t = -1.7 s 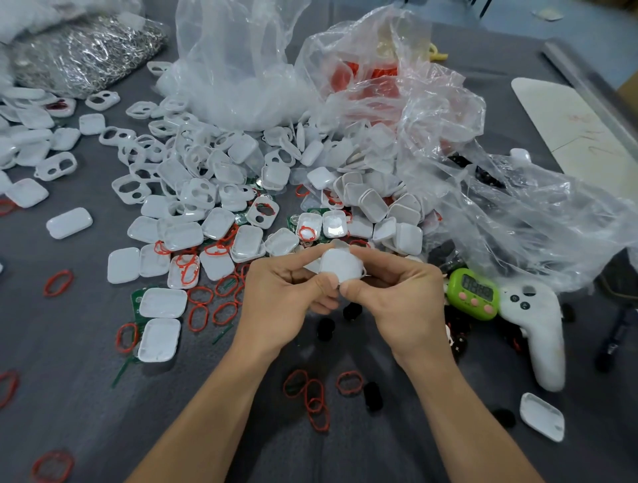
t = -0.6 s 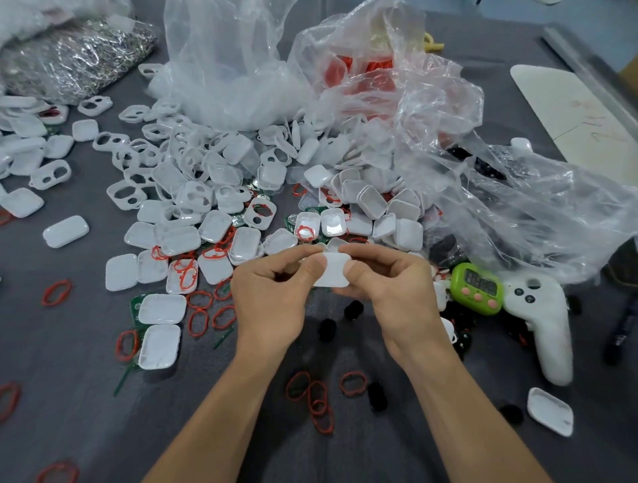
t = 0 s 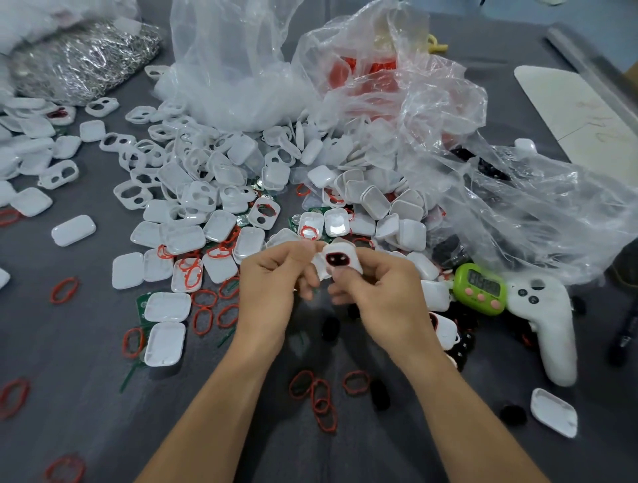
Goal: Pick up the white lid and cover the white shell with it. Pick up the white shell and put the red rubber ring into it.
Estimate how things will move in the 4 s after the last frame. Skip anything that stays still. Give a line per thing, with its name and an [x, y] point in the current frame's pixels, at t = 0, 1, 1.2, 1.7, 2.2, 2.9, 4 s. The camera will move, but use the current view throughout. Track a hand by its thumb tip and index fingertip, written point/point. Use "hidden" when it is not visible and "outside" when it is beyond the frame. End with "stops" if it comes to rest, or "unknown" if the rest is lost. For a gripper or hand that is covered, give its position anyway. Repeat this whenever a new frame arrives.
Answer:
white shell with black and red face: [338, 262] [339, 273] [336, 274] [344, 280] [423, 282] [454, 309] [454, 309]
left hand: [311, 241]/[325, 249] [330, 264]/[343, 248] [331, 265]/[339, 250] [327, 268]/[351, 271] [319, 267]/[343, 261] [323, 272]/[319, 237] [239, 226]/[248, 196]
right hand: [336, 265]/[326, 259] [342, 263]/[330, 259] [336, 280]/[326, 261] [338, 289]/[335, 267] [422, 295]/[425, 278] [347, 262]/[333, 235] [293, 198]/[284, 186]

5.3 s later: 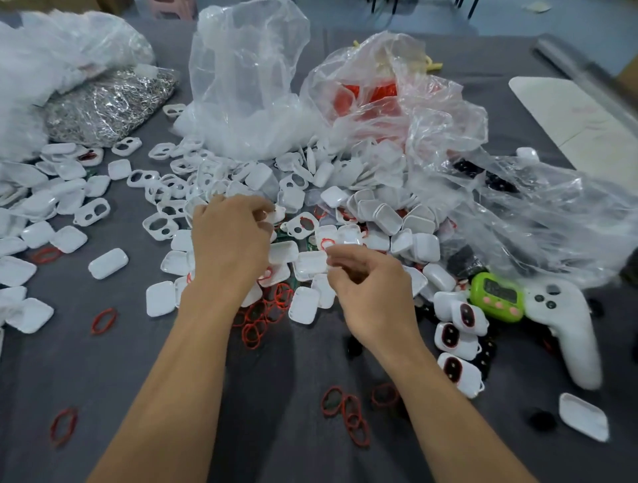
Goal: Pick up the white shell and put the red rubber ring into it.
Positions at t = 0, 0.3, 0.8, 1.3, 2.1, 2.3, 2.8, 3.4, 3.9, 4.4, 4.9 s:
white shell with two holes: [271, 213] [342, 286] [333, 270] [321, 272] [358, 292] [357, 293] [346, 296] [353, 293] [351, 296] [363, 318] [372, 316]
red rubber ring: hidden hidden [380, 273] [378, 261] [356, 284] [356, 285] [348, 279] [361, 287] [356, 285] [370, 312] [379, 309]
left hand: [264, 219]/[276, 207] [337, 266]/[343, 256] [335, 257]/[335, 252] [312, 258]/[328, 251] [347, 269]/[368, 269] [347, 270]/[370, 273] [330, 274]/[359, 281] [347, 287]/[355, 269] [345, 291]/[355, 273] [361, 313]/[372, 300] [377, 316]/[385, 297]
right hand: [331, 269]/[325, 245] [356, 267]/[349, 265] [393, 260]/[386, 261] [374, 272]/[371, 261] [364, 281]/[351, 261] [359, 282]/[350, 263] [356, 285]/[353, 277] [364, 286]/[360, 264] [364, 286]/[358, 289] [364, 332]/[375, 302] [370, 328]/[376, 305]

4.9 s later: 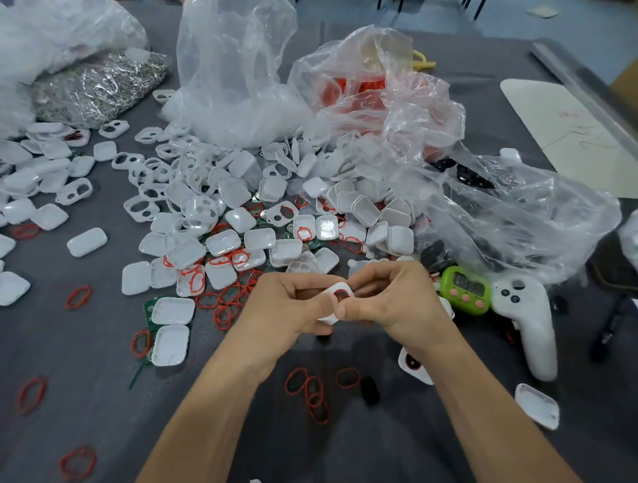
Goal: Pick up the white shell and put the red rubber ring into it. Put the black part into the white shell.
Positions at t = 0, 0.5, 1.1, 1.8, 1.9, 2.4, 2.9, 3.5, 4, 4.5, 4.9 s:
white shell with two holes: [335, 303] [322, 277] [315, 277] [323, 258] [313, 244] [291, 230] [286, 224] [318, 240] [325, 241] stops
black oval part: [355, 304] [355, 304] [355, 304] [355, 304] [355, 304] [355, 304] [355, 304] [343, 244] [341, 239] [353, 240] [338, 244]
left hand: [340, 303]/[348, 286] [330, 283]/[339, 256] [315, 304]/[315, 253] [322, 262]/[323, 261] [315, 252]/[317, 243] [296, 238]/[293, 223] [291, 229]/[297, 221] [317, 247]/[329, 227] [324, 246]/[331, 232] [326, 246]/[323, 238] [332, 266]/[337, 237]
right hand: [332, 314]/[340, 292] [331, 277]/[323, 273] [342, 283]/[334, 273] [354, 266]/[352, 240] [373, 256]/[361, 239] [367, 271]/[351, 256] [366, 287]/[358, 278] [341, 255]/[341, 239] [337, 245]/[337, 225] [355, 253]/[347, 230] [336, 253]/[333, 231]

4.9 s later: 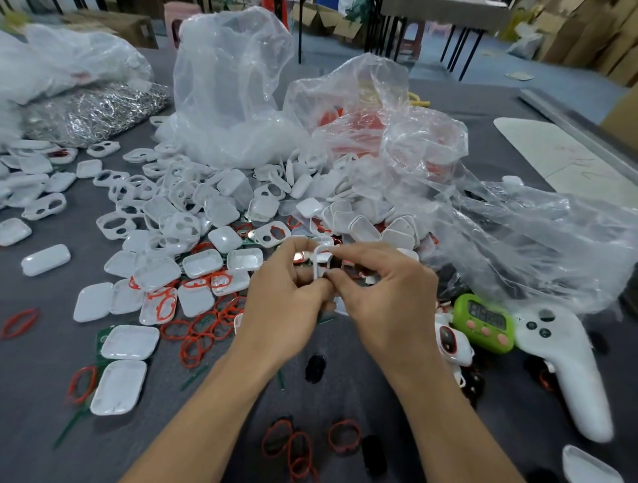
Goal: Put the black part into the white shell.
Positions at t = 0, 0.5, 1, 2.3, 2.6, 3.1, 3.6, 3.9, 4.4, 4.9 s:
white shell with two holes: [322, 263] [321, 274] [315, 268] [336, 281] [332, 280] [327, 283] [331, 290] [335, 286] [318, 275] [296, 271]
black oval part: [335, 262] [325, 263] [319, 257] [339, 267] [331, 266] [325, 272] [325, 269] [324, 268] [324, 266] hidden
left hand: [328, 288]/[334, 254] [323, 278]/[339, 264] [320, 254]/[331, 249] [329, 262]/[343, 256] [325, 262]/[335, 255] [323, 264]/[323, 252] [326, 271]/[333, 258] [332, 268]/[351, 261] [322, 262]/[330, 265] [305, 264]/[308, 257]
right hand: [332, 273]/[329, 247] [330, 269]/[327, 248] [324, 266]/[330, 237] [334, 271]/[337, 259] [333, 263]/[336, 255] [327, 267]/[333, 257] [331, 281]/[335, 270] [337, 272]/[341, 264] [372, 263]/[358, 252] [342, 302]/[351, 287]

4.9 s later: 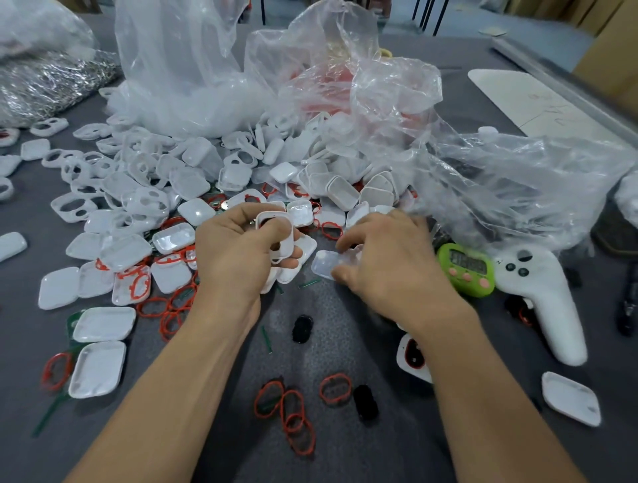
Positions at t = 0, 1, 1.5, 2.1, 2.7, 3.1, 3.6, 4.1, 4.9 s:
white shell with two holes: [275, 235] [273, 234] [279, 241] [298, 232] [300, 241] [303, 237] [300, 233] [305, 237] [313, 229]
black oval part: hidden hidden [269, 237] [282, 239] [297, 243] [298, 241] [292, 236] [298, 233] [306, 229]
translucent white lid: [326, 264] [324, 243] [323, 234] [309, 225] [306, 227] [308, 222] [305, 223] [314, 228] [324, 225]
left hand: [284, 228]/[286, 219] [281, 224]/[287, 214] [275, 228]/[277, 215] [279, 199]/[310, 203] [302, 238]/[295, 228] [304, 238]/[294, 227] [297, 242]/[288, 222] [311, 241]/[323, 212] [303, 247]/[327, 213]
right hand: [326, 263]/[335, 248] [323, 246]/[319, 245] [335, 218]/[324, 225] [317, 226]/[311, 237] [307, 219]/[312, 231] [304, 215]/[317, 227] [305, 218]/[309, 230] [317, 220]/[321, 230] [329, 227]/[331, 232]

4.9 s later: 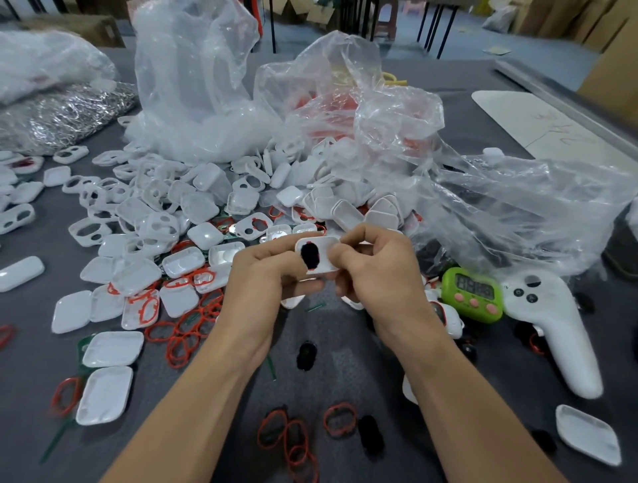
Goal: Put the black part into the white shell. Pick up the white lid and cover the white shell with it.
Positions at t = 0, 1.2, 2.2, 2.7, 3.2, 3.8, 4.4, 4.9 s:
white shell with two holes: [317, 255] [312, 259] [324, 239] [298, 231] [289, 236] [299, 246] [305, 248] [310, 251]
black oval part: [310, 255] [305, 258] [319, 234] [293, 227] [283, 230] [296, 237] [305, 238] [312, 241]
translucent white lid: [326, 254] [321, 254] [330, 247] [302, 237] [295, 242] [301, 255] [304, 258] [310, 261]
translucent white lid: hidden hidden hidden [341, 261] [329, 262] [362, 240] [342, 251] [341, 250]
left hand: [307, 273]/[330, 239] [320, 257]/[328, 241] [338, 247]/[337, 213] [283, 226]/[314, 212] [278, 231]/[304, 213] [289, 233]/[317, 227] [290, 231]/[325, 230] [300, 232]/[332, 234]
right hand: [333, 251]/[335, 257] [321, 250]/[327, 256] [328, 245]/[333, 257] [370, 250]/[365, 250] [326, 251]/[336, 256] [343, 248]/[327, 243] [335, 263]/[337, 250] [332, 251]/[348, 245]

